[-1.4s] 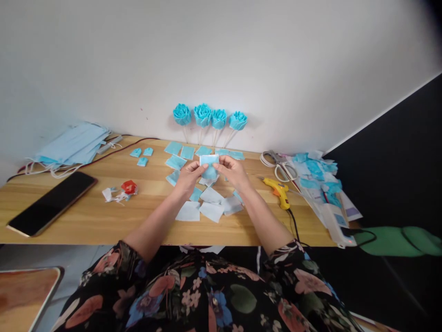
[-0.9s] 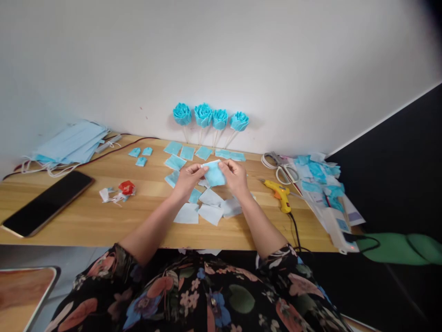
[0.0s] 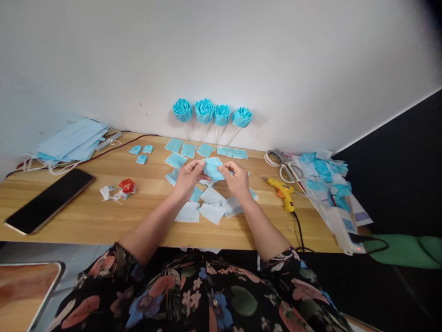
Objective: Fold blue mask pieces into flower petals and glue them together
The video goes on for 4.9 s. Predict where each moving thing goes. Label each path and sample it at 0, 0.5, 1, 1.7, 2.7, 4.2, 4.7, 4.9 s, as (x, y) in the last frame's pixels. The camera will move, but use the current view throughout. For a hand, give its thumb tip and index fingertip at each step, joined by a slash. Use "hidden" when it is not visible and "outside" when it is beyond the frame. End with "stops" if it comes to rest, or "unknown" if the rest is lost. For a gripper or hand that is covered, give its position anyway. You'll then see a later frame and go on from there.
blue and white mask piece: (213, 169) (214, 169) (215, 168) (219, 166) (215, 172) (206, 163) stops
left hand: (208, 160)/(207, 168) (209, 161)/(207, 170) (212, 166)/(207, 169) (207, 162)/(206, 163) (217, 174)/(215, 163) (214, 168)/(210, 164) (212, 170)/(209, 159) (212, 171)/(210, 157)
right hand: (219, 165)/(223, 174) (218, 167)/(222, 173) (222, 165)/(222, 171) (227, 161)/(225, 165) (219, 166)/(220, 169) (218, 168)/(218, 170) (218, 168)/(219, 161) (217, 169)/(217, 152)

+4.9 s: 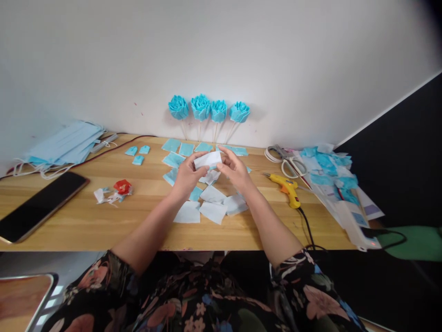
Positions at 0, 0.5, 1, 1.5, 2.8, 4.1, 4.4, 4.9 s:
left hand: (211, 167)/(209, 154) (209, 159)/(208, 152) (211, 162)/(208, 169) (210, 159)/(206, 168) (205, 158)/(202, 163) (211, 162)/(207, 173) (214, 165)/(210, 170) (211, 166)/(207, 170)
right hand: (216, 164)/(216, 147) (215, 165)/(214, 148) (215, 164)/(213, 149) (212, 167)/(210, 152) (218, 170)/(212, 152) (215, 165)/(216, 155) (215, 163)/(213, 150) (214, 166)/(210, 155)

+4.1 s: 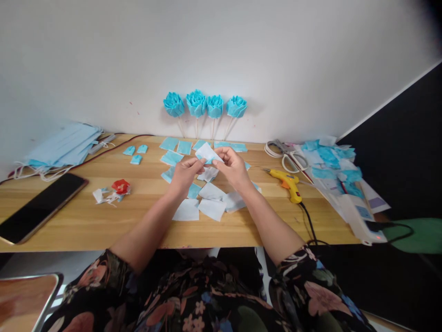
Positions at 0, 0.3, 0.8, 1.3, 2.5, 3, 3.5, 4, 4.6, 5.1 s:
blue and white mask piece: (208, 154) (208, 153) (211, 156) (213, 156) (212, 166) (210, 160) (213, 164) (207, 166) (206, 166) (209, 163)
right hand: (212, 161)/(213, 152) (213, 160)/(211, 147) (212, 163)/(208, 151) (212, 161)/(209, 153) (218, 166)/(210, 164) (214, 163)/(210, 154) (216, 159)/(215, 159) (214, 165)/(208, 166) (212, 165)/(207, 167) (212, 160)/(211, 166)

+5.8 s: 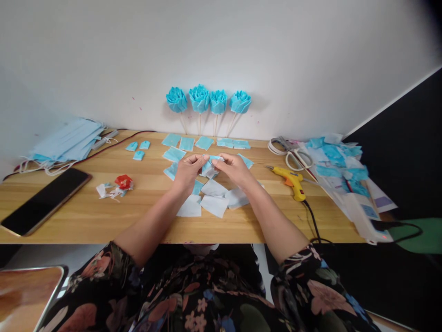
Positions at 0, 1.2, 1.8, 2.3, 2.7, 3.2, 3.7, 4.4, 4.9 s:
blue and white mask piece: (214, 160) (216, 159) (214, 158) (215, 162) (218, 166) (211, 158) (208, 151) (203, 148) (201, 153)
yellow hot glue gun: (290, 179) (290, 179) (290, 179) (290, 179) (290, 179) (290, 179) (291, 180) (286, 131) (245, 142)
left hand: (211, 155)/(206, 163) (212, 157)/(208, 163) (215, 160)/(211, 164) (214, 162)/(209, 166) (217, 166)/(211, 169) (210, 156)/(201, 159) (208, 152)/(199, 158) (203, 151)/(192, 156) (200, 154)/(191, 161)
right hand: (212, 161)/(217, 167) (217, 157)/(225, 164) (216, 159)/(221, 165) (222, 151)/(217, 157) (227, 146)/(223, 153) (278, 154)/(273, 162) (292, 189)/(293, 186) (261, 150)/(255, 148) (245, 158)/(236, 162)

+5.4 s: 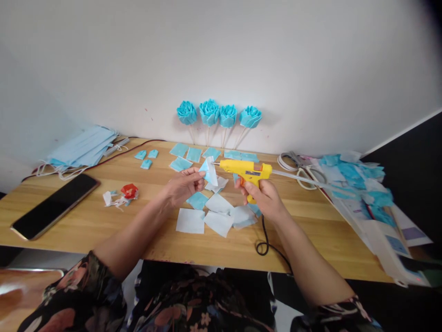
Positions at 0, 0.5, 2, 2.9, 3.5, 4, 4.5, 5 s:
blue and white mask piece: (209, 171) (209, 172) (205, 165) (199, 162) (206, 170) stops
yellow hot glue gun: (248, 172) (243, 171) (242, 175) (241, 177) (244, 171) stops
left hand: (207, 173)/(200, 178) (209, 174)/(201, 180) (204, 169)/(195, 174) (198, 164)/(189, 169) (206, 169)/(197, 177) (206, 170)/(197, 176) stops
right hand: (243, 181)/(235, 186) (240, 182)/(236, 190) (238, 186)/(241, 194) (237, 189)/(233, 193) (241, 182)/(241, 192) (240, 183)/(242, 192) (241, 185)/(241, 193) (239, 185)/(245, 195)

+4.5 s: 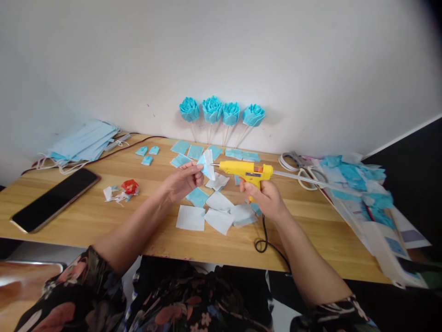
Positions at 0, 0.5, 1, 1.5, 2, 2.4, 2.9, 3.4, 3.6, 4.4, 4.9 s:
blue and white mask piece: (207, 164) (206, 165) (207, 164) (209, 168) (209, 168) (207, 167) (203, 159) (205, 163) (208, 165) (213, 183) (208, 170)
yellow hot glue gun: (248, 171) (246, 172) (245, 174) (249, 170) (249, 170) (242, 175) (292, 165) (291, 187) (290, 196) stops
left hand: (206, 165)/(195, 171) (206, 166)/(196, 171) (205, 166)/(195, 171) (207, 167)/(198, 175) (208, 167)/(198, 175) (206, 167)/(197, 173) (203, 164)/(191, 169) (206, 166)/(193, 171) (208, 170)/(195, 174) (215, 181)/(205, 183) (209, 170)/(195, 175)
right hand: (242, 183)/(242, 192) (241, 184)/(246, 194) (242, 185)/(245, 192) (244, 182)/(244, 193) (242, 183)/(247, 193) (240, 185)/(237, 183) (288, 165)/(285, 175) unknown

